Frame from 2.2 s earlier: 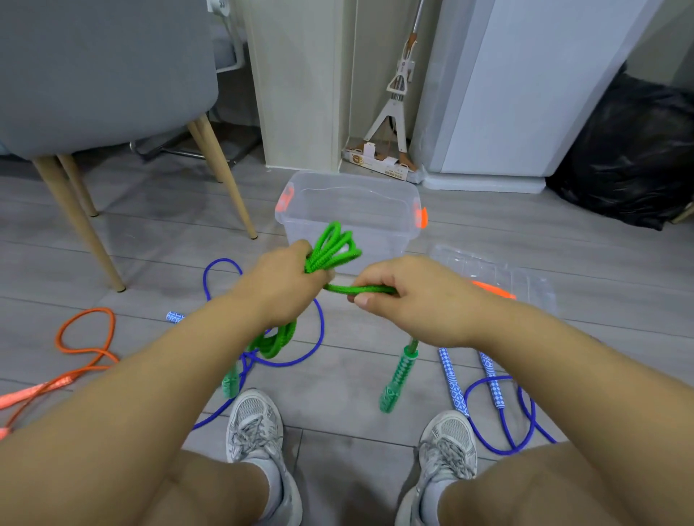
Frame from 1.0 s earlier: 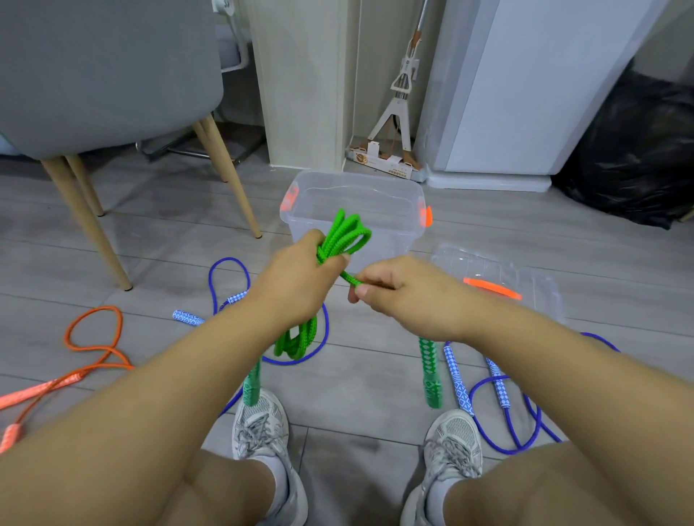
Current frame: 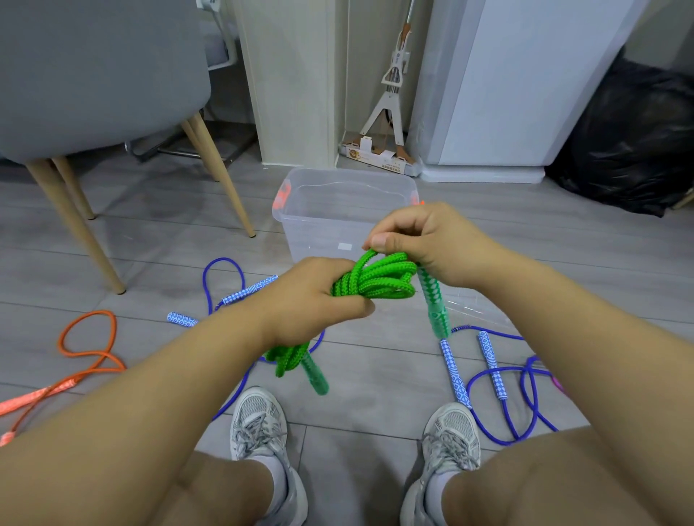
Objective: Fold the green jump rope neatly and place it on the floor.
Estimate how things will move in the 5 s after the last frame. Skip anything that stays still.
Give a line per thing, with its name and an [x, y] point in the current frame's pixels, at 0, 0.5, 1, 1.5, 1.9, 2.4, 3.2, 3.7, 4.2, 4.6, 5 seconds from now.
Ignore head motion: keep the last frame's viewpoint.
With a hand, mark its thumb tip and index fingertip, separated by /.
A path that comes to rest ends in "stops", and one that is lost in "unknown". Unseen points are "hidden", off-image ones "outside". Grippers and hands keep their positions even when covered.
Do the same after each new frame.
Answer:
green jump rope: [349, 283] [325, 254] [328, 246] [327, 238] [336, 229] [336, 234] [353, 226] [357, 219] [347, 208] [343, 202] [347, 198]
left hand: [370, 304]/[350, 302] [352, 264]/[326, 263] [341, 278]/[330, 229] [349, 272]/[345, 213] [341, 269]/[353, 221] [348, 255]/[339, 252] [365, 255]/[361, 242] [359, 245]/[352, 247] [357, 223]/[323, 253] [354, 217]/[317, 252] [355, 213]/[320, 245]
right hand: [365, 241]/[363, 248] [376, 255]/[380, 268] [345, 303]/[363, 266] [344, 275]/[351, 243] [350, 271]/[359, 247] [398, 256]/[418, 285] [435, 262]/[458, 218] [434, 232]/[463, 205] [413, 216]/[432, 194] [408, 204]/[434, 189] [408, 194]/[441, 180]

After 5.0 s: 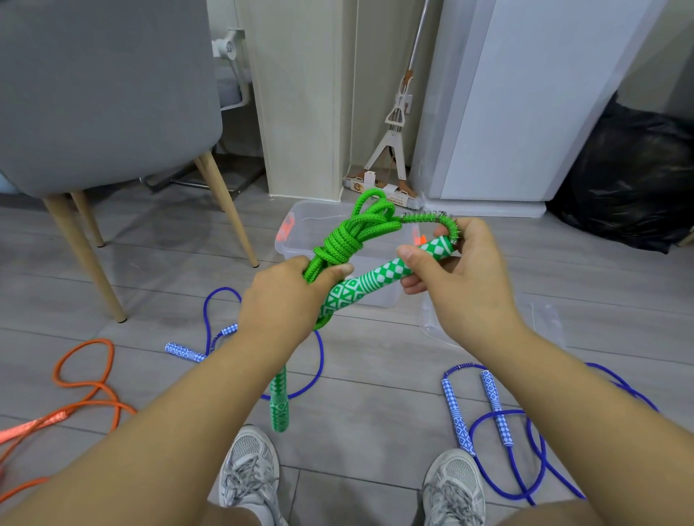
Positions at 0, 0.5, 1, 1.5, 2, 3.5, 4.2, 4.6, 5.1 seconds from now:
green jump rope: [342, 244] [345, 243] [357, 250] [366, 248] [360, 253] [363, 295] [385, 296] [415, 324] [397, 355]
left hand: [350, 257]/[315, 287] [354, 257]/[316, 294] [356, 276]/[332, 298] [347, 295]/[349, 278] [373, 271]/[344, 287] [396, 319]/[390, 264] [364, 333]/[344, 293] [331, 332]/[323, 323] [330, 356]/[332, 343]
right hand: [400, 243]/[432, 231] [404, 236]/[434, 227] [421, 230]/[445, 227] [412, 249]/[442, 236] [392, 278]/[412, 257] [395, 249]/[392, 248] [426, 274]/[428, 256] [468, 315]/[456, 294] [452, 344]/[427, 327]

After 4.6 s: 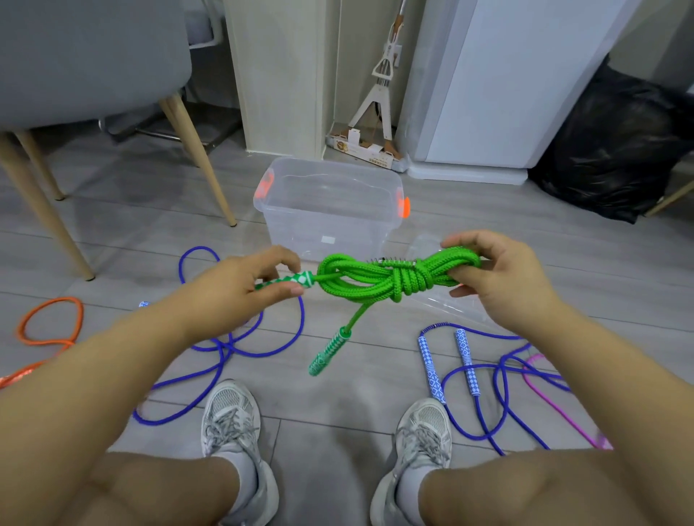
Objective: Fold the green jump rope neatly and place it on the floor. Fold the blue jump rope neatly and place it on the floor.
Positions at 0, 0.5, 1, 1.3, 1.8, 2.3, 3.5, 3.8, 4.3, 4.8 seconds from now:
green jump rope: [397, 279] [378, 309] [379, 306] [375, 311] [370, 322] [369, 273] [350, 347] stops
blue jump rope: [228, 346] [228, 346] [228, 346] [228, 346] [228, 346] [228, 346] [228, 346] [228, 346] [236, 272] [234, 259]
left hand: [312, 283]/[304, 275] [311, 309]/[313, 297] [303, 303]/[304, 301] [296, 305]/[296, 303] [305, 329]/[306, 330] [287, 321]/[283, 315] [291, 353]/[285, 351] [272, 335]/[268, 334] [210, 302]/[208, 288] [216, 286]/[218, 282]
right hand: [450, 270]/[440, 247] [432, 299]/[408, 282] [433, 308]/[430, 293] [429, 307]/[427, 296] [407, 309]/[412, 306] [370, 239]/[379, 235] [363, 375]/[361, 372] [347, 342]/[350, 335] [315, 303]/[318, 301] [310, 308]/[315, 308]

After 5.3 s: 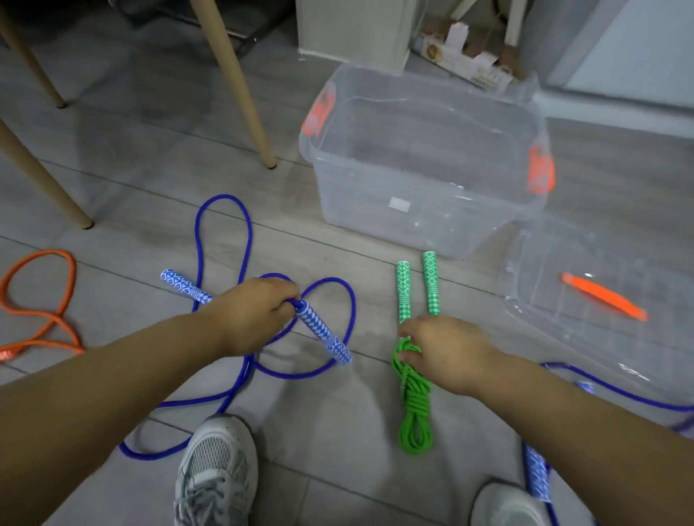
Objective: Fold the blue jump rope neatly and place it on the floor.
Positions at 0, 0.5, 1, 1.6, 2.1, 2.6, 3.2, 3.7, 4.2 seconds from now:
blue jump rope: [258, 352] outside hidden hidden hidden hidden hidden hidden hidden
left hand: [291, 299]/[292, 312] [369, 370]/[452, 358] unknown
right hand: [394, 347]/[397, 328] [429, 376]/[415, 313] unknown

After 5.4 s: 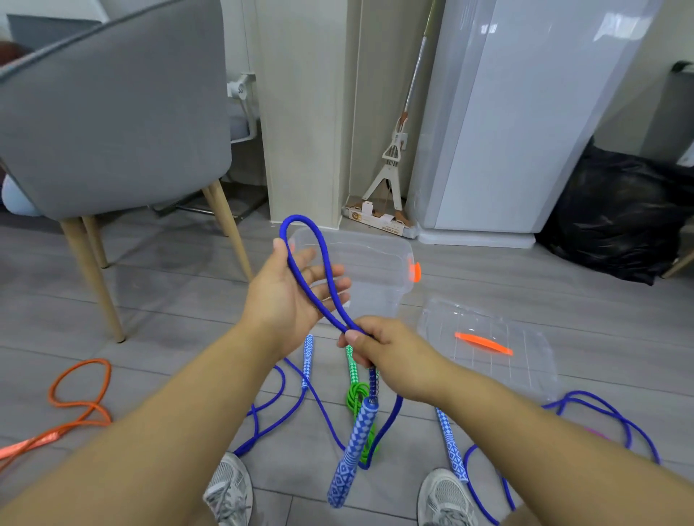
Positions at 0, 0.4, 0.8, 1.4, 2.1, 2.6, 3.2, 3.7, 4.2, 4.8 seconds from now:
blue jump rope: [325, 298] [332, 301] [301, 311] [272, 322] [324, 322] [291, 290] [293, 274] [314, 296] [319, 293] [273, 302]
left hand: [284, 239]/[327, 247] [327, 259]/[344, 265] [293, 257]/[308, 257] [275, 270]/[287, 279] [337, 282]/[337, 299] [307, 291]/[307, 293] [316, 263]/[325, 264] [318, 260]/[339, 261] [319, 260]/[340, 271] [262, 249]/[274, 257]
right hand: [343, 331]/[339, 348] [338, 327]/[333, 349] [364, 348]/[362, 362] [406, 340]/[403, 351] [349, 291]/[351, 303] [416, 302]/[405, 302] [402, 269]/[386, 262] [353, 275]/[338, 268] [334, 292]/[346, 301] [410, 342]/[405, 348]

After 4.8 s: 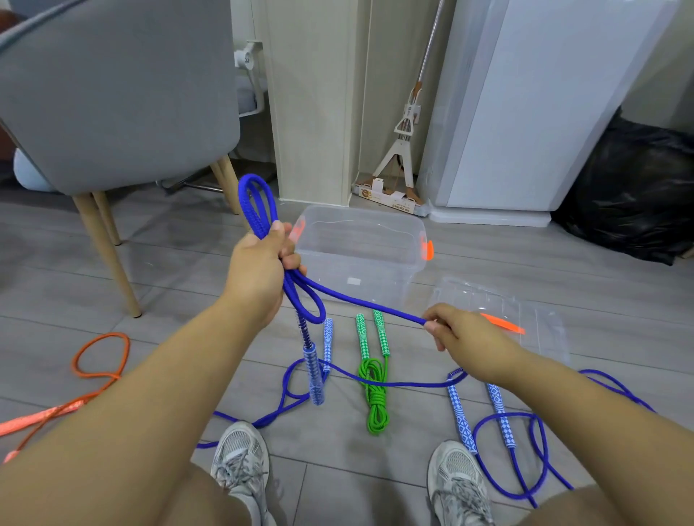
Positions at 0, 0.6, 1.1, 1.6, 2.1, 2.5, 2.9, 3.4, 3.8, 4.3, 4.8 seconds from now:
blue jump rope: [290, 277] [289, 301] [274, 299] [308, 316] [328, 307] [318, 324] [308, 287] [314, 287] [322, 260] [288, 248] [294, 252]
left hand: [278, 223]/[290, 231] [290, 230]/[301, 245] [269, 226]/[274, 244] [319, 241]/[325, 267] [339, 252]/[345, 267] [336, 248]/[329, 269] [316, 241]/[312, 268] [323, 228]/[329, 268] [359, 246]/[342, 263] [323, 235]/[302, 249] [323, 238]/[308, 254]
right hand: [426, 318]/[422, 324] [398, 308]/[403, 319] [446, 317]/[447, 325] [362, 291]/[362, 299] [358, 271]/[351, 276] [363, 276]/[363, 283] [419, 291]/[414, 300] [412, 260]/[403, 273] [390, 240]/[388, 246] [414, 278]/[416, 291] [422, 272]/[407, 259]

